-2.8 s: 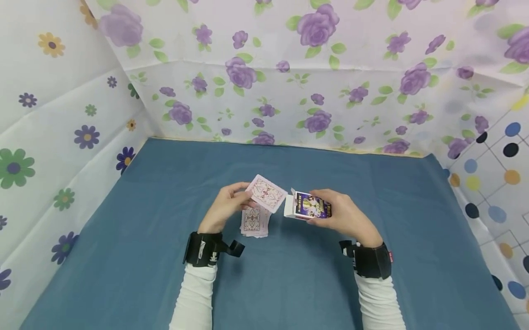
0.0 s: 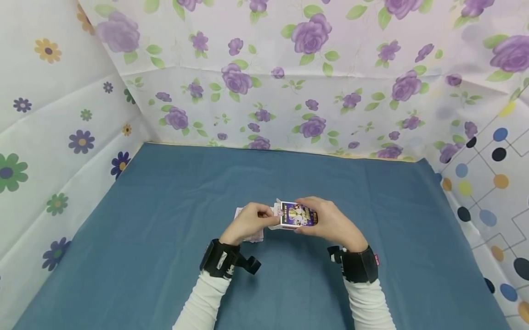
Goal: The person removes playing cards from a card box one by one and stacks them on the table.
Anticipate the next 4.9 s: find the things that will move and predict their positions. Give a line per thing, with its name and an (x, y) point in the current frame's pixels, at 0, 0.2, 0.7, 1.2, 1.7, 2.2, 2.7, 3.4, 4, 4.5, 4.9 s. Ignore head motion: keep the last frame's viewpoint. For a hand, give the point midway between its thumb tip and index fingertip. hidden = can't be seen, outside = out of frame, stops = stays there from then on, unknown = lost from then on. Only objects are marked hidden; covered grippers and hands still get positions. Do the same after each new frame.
red-patterned playing card: (277, 214) (277, 212) (273, 204) (233, 202) (239, 219) (245, 225) (245, 225) (245, 225) (245, 225) (245, 225) hidden
red-patterned playing card: hidden hidden hidden hidden hidden hidden hidden (275, 213) (270, 206) (250, 195) (241, 218)
left hand: (275, 221) (271, 216) (258, 201) (231, 183) (235, 201) (239, 202) (274, 219) (274, 222) (254, 208) (239, 192) (236, 203)

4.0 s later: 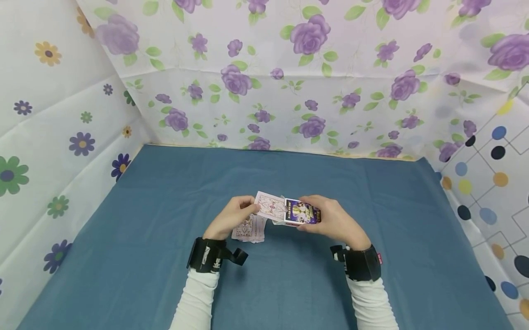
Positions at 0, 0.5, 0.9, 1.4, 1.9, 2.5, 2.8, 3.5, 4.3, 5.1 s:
red-patterned playing card: (270, 206) (251, 195) (241, 218) (244, 220) (242, 215) (242, 215) (242, 215) (242, 215) (242, 215) hidden
red-patterned playing card: hidden hidden hidden hidden hidden hidden (271, 211) (275, 205) (252, 198) (242, 223)
left hand: (254, 208) (240, 192) (236, 204) (237, 209) (277, 212) (274, 224) (273, 223) (267, 212) (241, 191) (234, 208)

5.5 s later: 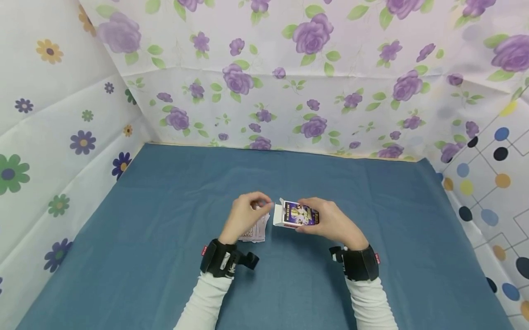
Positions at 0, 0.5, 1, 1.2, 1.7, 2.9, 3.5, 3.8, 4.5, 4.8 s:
red-patterned playing card: hidden hidden (275, 204) (277, 205) (275, 200) (246, 215) stops
left hand: (265, 203) (274, 221) (274, 217) (275, 214) (261, 203) (238, 202) (242, 200) (273, 205) (274, 219) (272, 217)

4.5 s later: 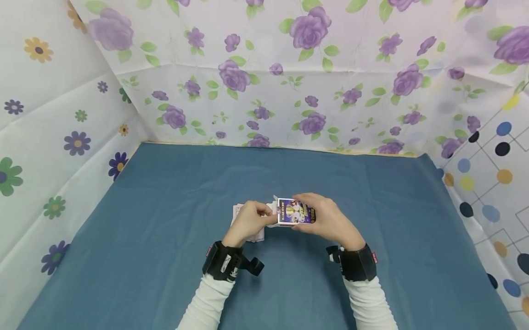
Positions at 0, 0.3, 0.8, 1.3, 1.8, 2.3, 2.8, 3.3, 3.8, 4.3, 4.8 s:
red-patterned playing card: hidden (274, 211) (270, 203) (256, 202) (243, 216) (244, 221) (240, 217) stops
left hand: (273, 218) (271, 216) (259, 203) (245, 189) (236, 200) (236, 205) (253, 195) (274, 212) (274, 218) (275, 215) (271, 207)

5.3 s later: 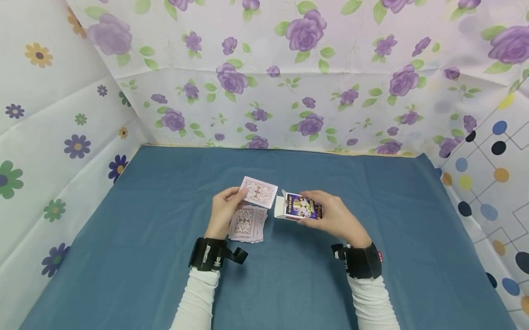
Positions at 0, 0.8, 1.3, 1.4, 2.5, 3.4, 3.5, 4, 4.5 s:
red-patterned playing card: (258, 192) (243, 222) (238, 223) (238, 223) (238, 223) (238, 223) (238, 223) (238, 223) hidden
red-patterned playing card: hidden hidden hidden hidden (273, 210) (268, 206) (265, 205) (239, 207) (240, 220)
left hand: (244, 189) (237, 207) (244, 201) (251, 198) (271, 213) (259, 203) (255, 202) (230, 198) (230, 209)

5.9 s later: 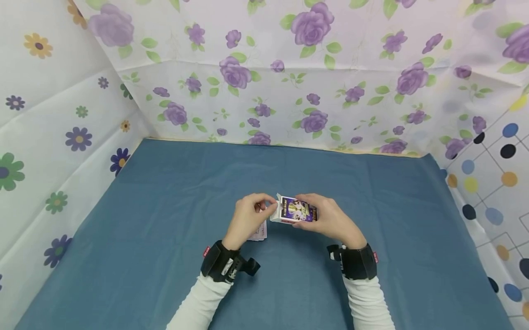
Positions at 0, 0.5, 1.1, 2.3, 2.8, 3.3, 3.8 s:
red-patterned playing card: hidden hidden (270, 207) (255, 194) (247, 207) (249, 219) (251, 220)
left hand: (272, 203) (272, 220) (268, 213) (242, 190) (236, 196) (240, 209) (241, 206)

